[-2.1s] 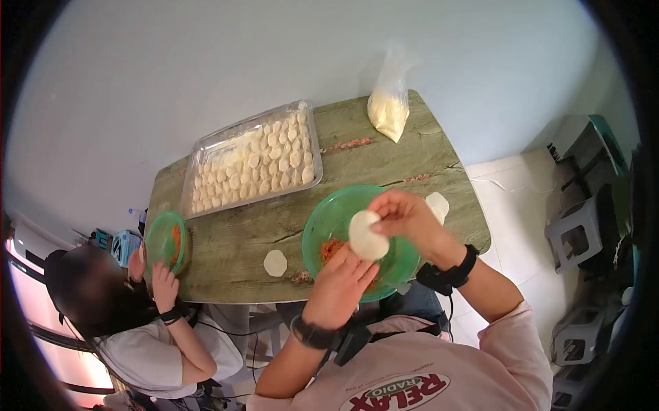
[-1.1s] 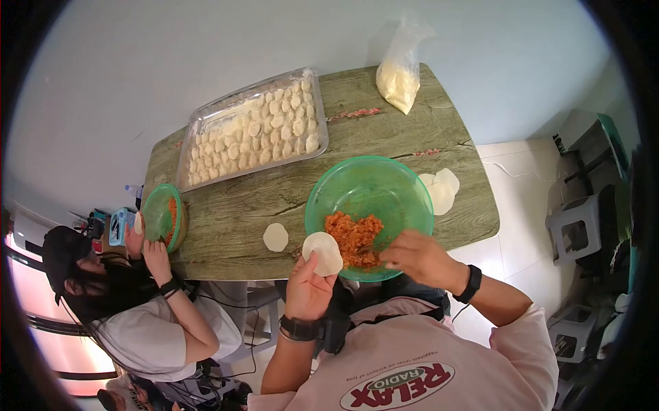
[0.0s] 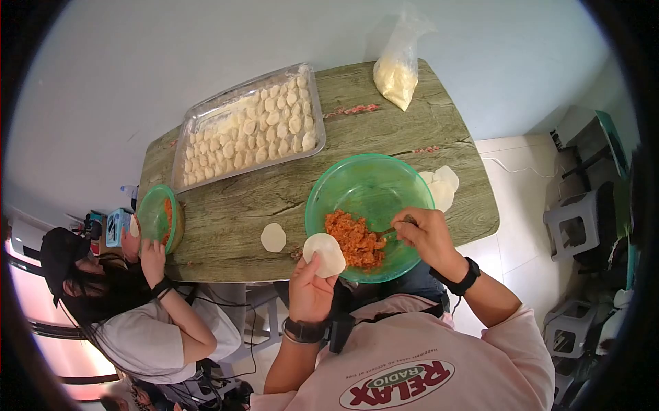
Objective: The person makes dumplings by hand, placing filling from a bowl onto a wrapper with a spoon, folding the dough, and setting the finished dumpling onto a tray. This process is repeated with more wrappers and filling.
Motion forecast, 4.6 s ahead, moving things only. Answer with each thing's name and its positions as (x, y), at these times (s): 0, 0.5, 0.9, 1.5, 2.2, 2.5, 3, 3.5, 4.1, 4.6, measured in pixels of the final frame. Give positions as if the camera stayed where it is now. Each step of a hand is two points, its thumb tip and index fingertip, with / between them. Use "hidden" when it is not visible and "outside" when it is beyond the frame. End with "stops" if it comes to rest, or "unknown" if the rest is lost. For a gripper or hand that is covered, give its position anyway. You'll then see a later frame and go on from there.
round white dumpling wrapper: (324, 255) (326, 255) (356, 251) (354, 256) (354, 258) (339, 258) (343, 257) (347, 255) (338, 254) (330, 253)
metal spoon: (395, 229) (402, 226) (381, 250) (387, 262) (387, 263) (398, 221) (387, 217) (388, 233) (381, 252) (389, 258)
left hand: (314, 256)/(318, 242) (311, 255)/(319, 241) (328, 247)/(351, 232) (333, 254)/(351, 238) (333, 258)/(351, 240) (319, 258)/(336, 243) unknown
right hand: (400, 227)/(398, 225) (419, 213)/(413, 218) (412, 270)/(404, 258) (422, 278)/(413, 268) (418, 276)/(411, 265) (421, 227)/(415, 223) (400, 207)/(395, 213) (422, 230)/(413, 229) (418, 263)/(410, 255) (410, 266)/(405, 257)

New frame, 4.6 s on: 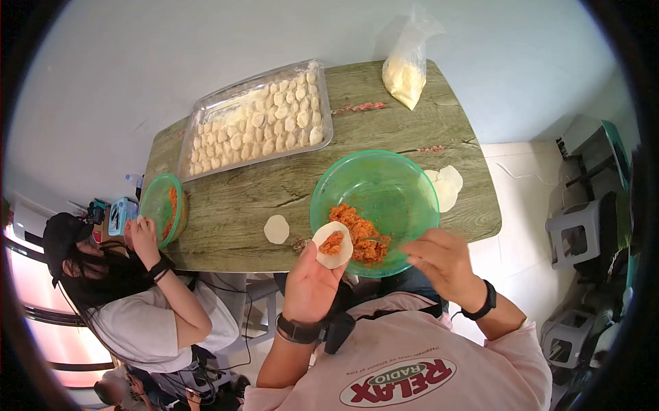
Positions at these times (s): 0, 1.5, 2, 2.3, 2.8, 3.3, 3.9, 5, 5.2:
round white dumpling wrapper: (333, 245) (361, 250) (365, 254) (368, 258) (368, 259) (367, 258) (368, 264) (368, 268) (369, 270)
metal spoon: (391, 250) hidden (379, 280) stops
left hand: (309, 242)/(332, 229) (338, 252)/(358, 234) (367, 269)/(365, 244) (372, 272)/(366, 247) (373, 272)/(367, 247) (364, 265)/(366, 246) (373, 270)/(368, 251) (376, 272)/(370, 253) (377, 275)/(372, 258)
right hand: (412, 259)/(407, 249) (384, 267)/(374, 264) (383, 262)/(388, 242) (385, 262)/(382, 249) (389, 252)/(390, 248) (389, 252)/(388, 245) (386, 257)/(389, 250) (386, 263)/(388, 253) (385, 264)/(388, 257)

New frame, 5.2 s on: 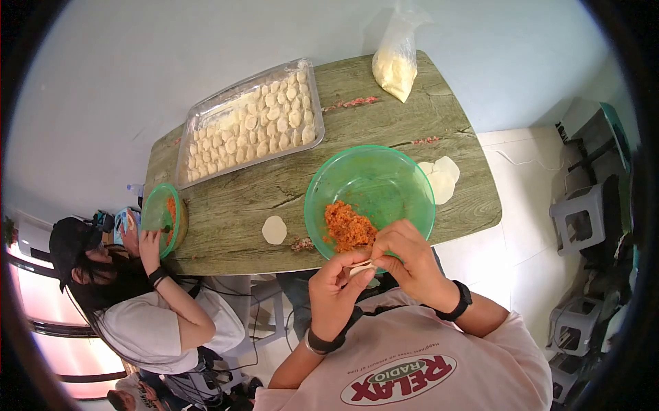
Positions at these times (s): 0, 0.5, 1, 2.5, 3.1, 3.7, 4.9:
round white dumpling wrapper: (361, 267) (368, 256) (372, 260) (371, 268) (370, 270) (370, 269) (376, 271)
left hand: (371, 272)/(365, 255) (365, 270)/(358, 249) (351, 269)/(345, 260) (353, 269)/(349, 264) (357, 269)/(349, 266) (359, 268)/(354, 264) (368, 273)/(362, 266)
right hand: (377, 261)/(379, 254) (379, 264)/(372, 245) (383, 263)/(378, 248) (374, 278)/(367, 252) (370, 281)/(364, 254) stops

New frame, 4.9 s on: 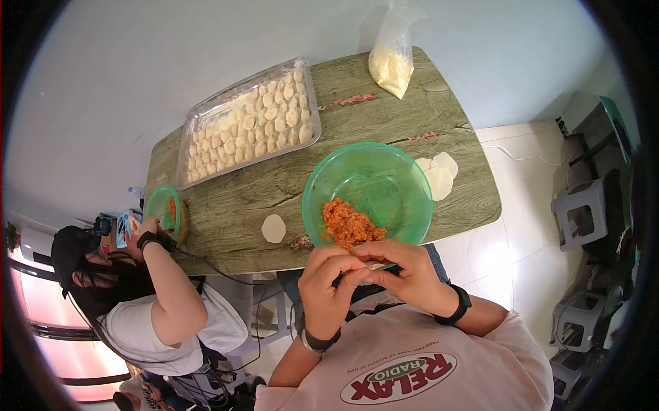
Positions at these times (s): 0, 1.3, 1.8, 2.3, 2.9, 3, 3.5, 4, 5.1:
round white dumpling wrapper: (373, 267) (365, 259) (359, 264) (362, 266) (360, 265) (358, 262) (360, 264) (360, 264) (367, 258)
left hand: (365, 269)/(358, 262) (369, 277)/(360, 246) (363, 272)/(355, 252) (367, 274)/(361, 255) (369, 272)/(358, 253) (365, 270)/(354, 251) (365, 269)/(355, 251) (367, 269)/(357, 248) (356, 264)/(350, 253)
right hand: (365, 276)/(360, 250) (371, 265)/(366, 242) (374, 262)/(375, 253) (377, 267)/(381, 257) (378, 264)/(380, 257) (378, 264)/(378, 256) (375, 265)/(382, 258) (375, 263)/(378, 257) (370, 268)/(361, 243)

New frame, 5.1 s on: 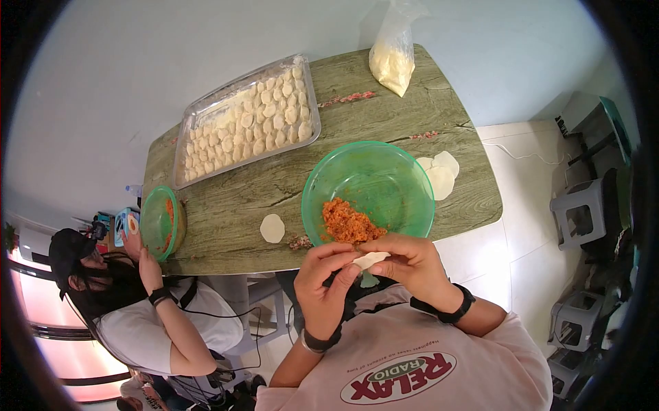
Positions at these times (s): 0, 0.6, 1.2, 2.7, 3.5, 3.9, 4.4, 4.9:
round white dumpling wrapper: (370, 260) (369, 265) (370, 266) (369, 261) (373, 255) (378, 247) (358, 266) (350, 269)
left hand: (358, 266)/(353, 255) (357, 265)/(346, 262) (355, 265)/(349, 260) (349, 265)/(342, 264) (353, 264)/(345, 263) (358, 270)/(343, 240) (335, 267)/(361, 224) (323, 260)/(351, 230)
right hand: (372, 271)/(363, 245) (369, 274)/(361, 253) (369, 276)/(360, 255) (375, 267)/(366, 249) (383, 261)/(374, 241) (393, 250)/(381, 233) (370, 265)/(354, 255) (369, 262)/(359, 255)

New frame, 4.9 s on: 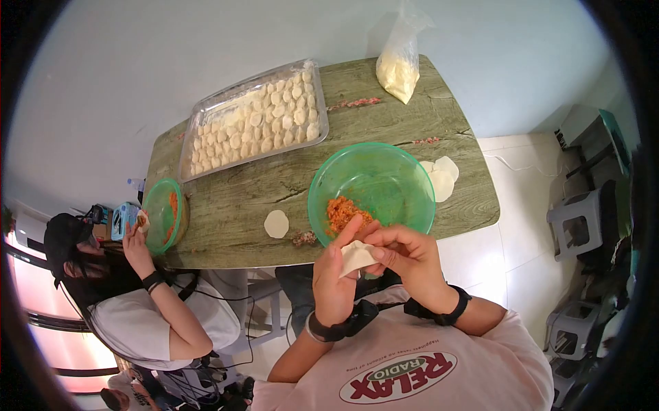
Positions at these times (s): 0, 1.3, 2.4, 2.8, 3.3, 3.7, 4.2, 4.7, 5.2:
round white dumpling wrapper: (356, 257) (368, 272) (364, 262) (374, 254) (370, 256) (357, 254) (288, 224) (247, 206) (238, 110)
left hand: (331, 247)/(358, 220) (343, 247)/(380, 243) (381, 268)/(378, 233) (353, 262)/(346, 252) (349, 260)/(344, 249) (345, 262)/(350, 237) (272, 223)/(277, 218) (234, 206)/(242, 199) (231, 106)/(233, 109)
right hand: (375, 250)/(365, 244) (368, 242)/(352, 256) (371, 271)/(353, 250) (378, 266)/(366, 240) (370, 270)/(362, 244) (365, 276)/(359, 244) (434, 203)/(429, 198) (451, 200)/(450, 196) (448, 206)/(448, 201)

